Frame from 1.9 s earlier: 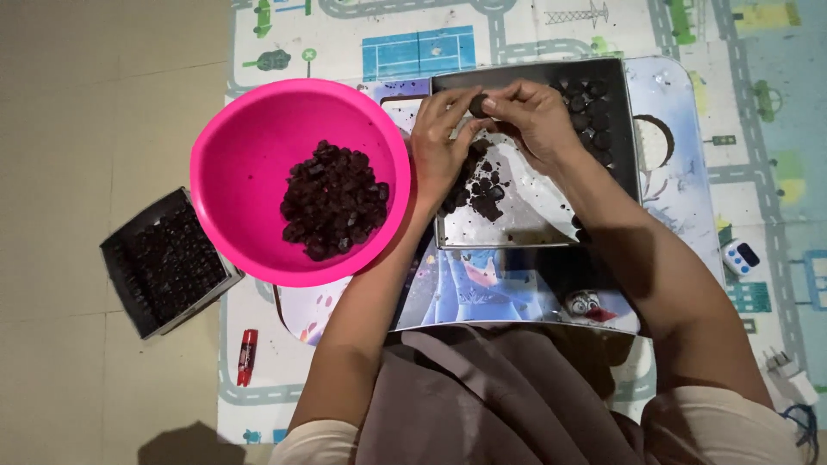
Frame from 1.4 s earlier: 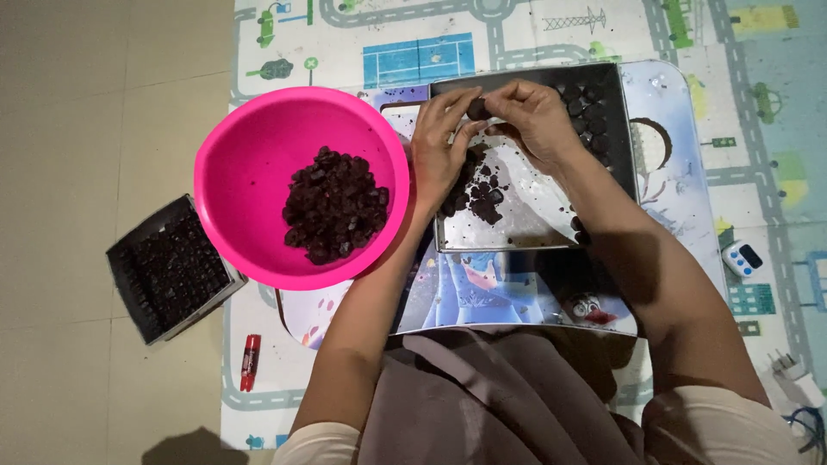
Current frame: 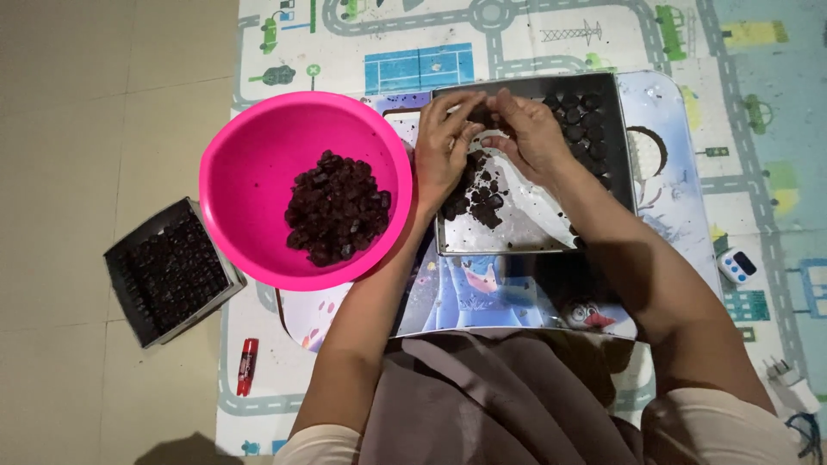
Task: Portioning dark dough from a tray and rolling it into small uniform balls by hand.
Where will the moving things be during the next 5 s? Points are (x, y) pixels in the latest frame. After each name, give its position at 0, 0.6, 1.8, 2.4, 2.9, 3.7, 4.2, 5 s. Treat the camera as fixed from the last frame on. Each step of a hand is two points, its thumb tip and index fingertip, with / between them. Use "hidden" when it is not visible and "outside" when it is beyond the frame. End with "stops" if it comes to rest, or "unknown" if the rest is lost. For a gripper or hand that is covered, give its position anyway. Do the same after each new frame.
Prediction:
small dark dough ball: (483, 115) (487, 118) (578, 136) (565, 173) (556, 179) hidden hidden hidden
small dark dough ball: hidden hidden hidden hidden hidden (472, 128) (489, 117) (481, 140)
left hand: (480, 124)/(483, 95) (480, 125)/(481, 95) (474, 124)/(477, 107) (459, 123)/(471, 112) (458, 122)/(470, 113) (454, 145)/(460, 125) (443, 151)/(446, 130) (440, 150)/(445, 134)
right hand: (493, 90)/(483, 105) (493, 99)/(476, 117) (567, 141)/(581, 136) (565, 170)/(565, 164) (475, 213)/(477, 205) (469, 143)/(459, 120) (485, 123)/(478, 113) (484, 172)/(472, 169)

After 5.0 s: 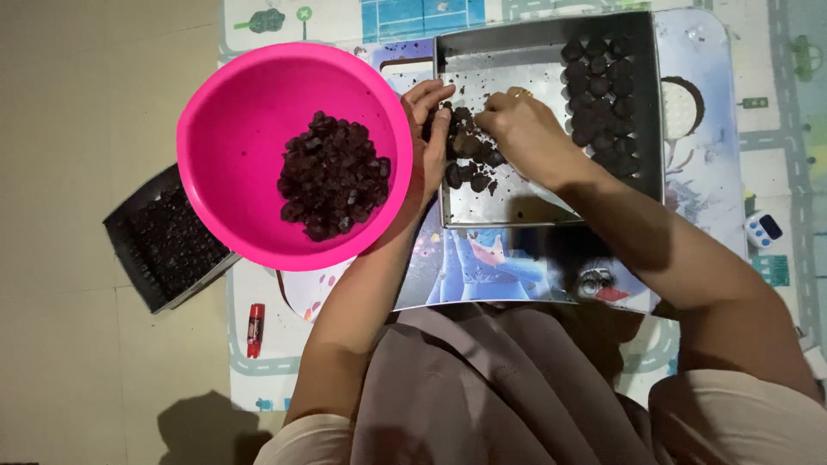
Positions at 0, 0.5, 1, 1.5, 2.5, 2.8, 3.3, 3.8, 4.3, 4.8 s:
small dark dough ball: (491, 95) (485, 110) hidden hidden (477, 87) (476, 85) (476, 82) (476, 78) stops
left hand: (444, 109)/(449, 89) (442, 111)/(447, 89) (442, 108)/(453, 92) (464, 110)/(476, 96) (465, 105)/(484, 74) (464, 103)/(482, 67) (462, 105)/(482, 64) (468, 99)/(482, 63) (465, 102)/(481, 60) (462, 95)/(470, 51)
right hand: (494, 132)/(480, 129) (518, 112)/(482, 100) (489, 129)/(478, 126) (480, 124)/(479, 134) (478, 91)/(482, 80) (481, 85)/(479, 88) (494, 66)/(498, 110) (479, 85)/(470, 90) (479, 80)/(473, 80) (470, 91)/(466, 67)

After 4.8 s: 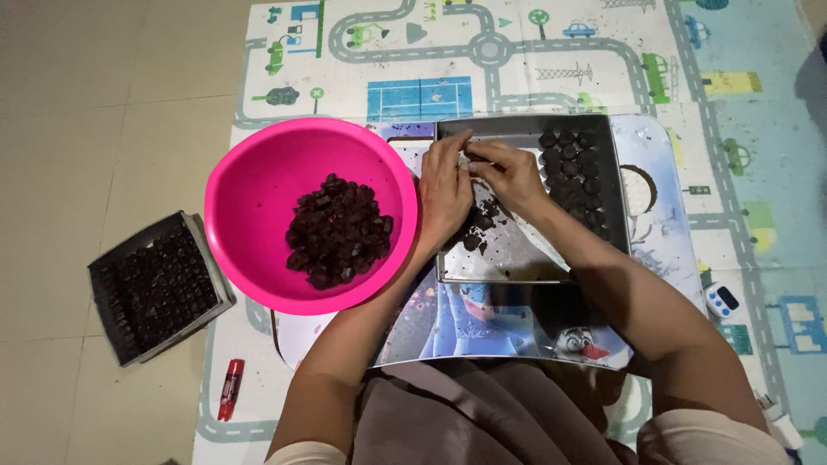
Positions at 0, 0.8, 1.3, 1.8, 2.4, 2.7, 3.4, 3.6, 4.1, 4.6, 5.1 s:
small dark dough ball: (470, 154) (463, 159) (474, 160) (486, 160) hidden hidden (475, 163) (473, 161) (479, 168) (472, 163) (473, 163)
left hand: (462, 169)/(470, 135) (474, 164)/(473, 140) (478, 162)/(481, 147) (481, 164)/(484, 154) (480, 163)/(480, 152) (480, 160)/(482, 159) (463, 159)/(472, 159) (455, 157)/(469, 153) (474, 165)/(476, 160) (453, 157)/(473, 144) (461, 157)/(467, 161)

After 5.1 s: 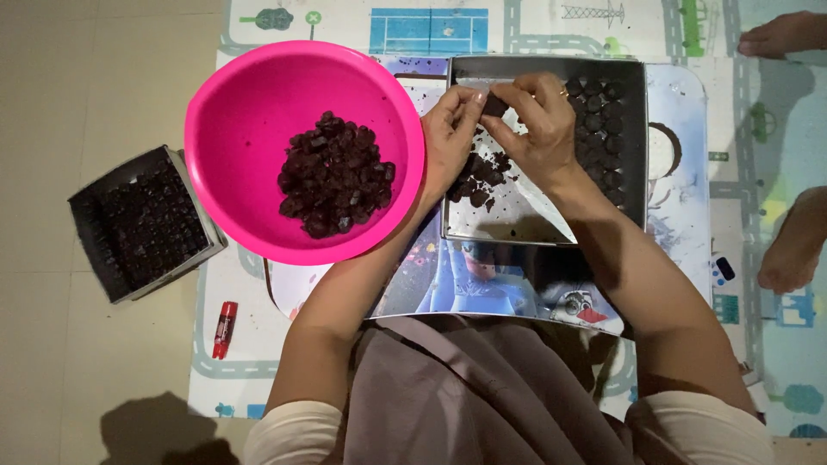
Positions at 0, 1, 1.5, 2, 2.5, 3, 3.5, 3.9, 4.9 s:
left hand: (481, 97)/(486, 103) (492, 114)/(497, 102) (486, 100)/(492, 92) (490, 101)/(490, 86) (487, 100)/(488, 77) (486, 100)/(486, 87) (493, 104)/(484, 84) (482, 98)/(475, 76) (480, 96)/(476, 80)
right hand: (481, 111)/(497, 87) (483, 114)/(486, 103) (484, 118)/(489, 92) (488, 111)/(492, 91) (492, 109)/(492, 86) (484, 113)/(501, 86) (488, 108)/(494, 86) (482, 110)/(498, 75) (471, 124)/(498, 93)

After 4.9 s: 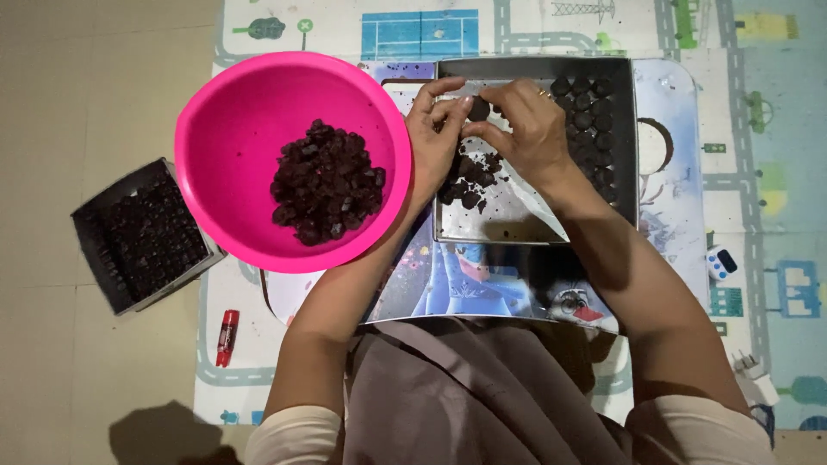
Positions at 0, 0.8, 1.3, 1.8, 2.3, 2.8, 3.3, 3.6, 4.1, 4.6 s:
small dark dough ball: (477, 110) (480, 111) (484, 102) (535, 144) (578, 179) (560, 181) hidden hidden hidden hidden
left hand: (466, 100)/(461, 84) (482, 110)/(460, 73) (480, 108)/(453, 65) (467, 105)/(446, 61) (464, 111)/(466, 81) (462, 110)/(469, 85) (491, 183)/(504, 158) (364, 331)/(359, 327) (316, 396)/(331, 403) (413, 356)/(402, 299)
right hand: (459, 128)/(484, 96) (482, 113)/(478, 92) (475, 114)/(484, 86) (605, 55)/(630, 42) (570, 189)/(572, 173) (558, 184)/(559, 170) (469, 171)/(458, 155) (455, 166)/(453, 163) (456, 169)/(452, 155) (460, 171)/(452, 160)

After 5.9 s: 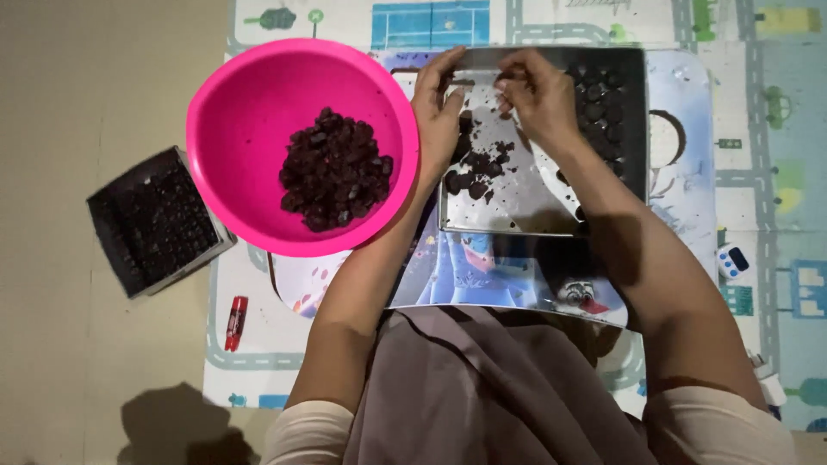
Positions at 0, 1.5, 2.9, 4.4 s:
small lump of dark dough: (508, 80) (500, 146) (488, 95) (485, 91)
left hand: (459, 93)/(454, 49) (458, 99)/(473, 76) (481, 109)/(490, 76) (482, 91)/(493, 85)
right hand: (502, 82)/(500, 74) (514, 157)/(486, 144) (496, 88)/(486, 74) (484, 98)/(482, 70)

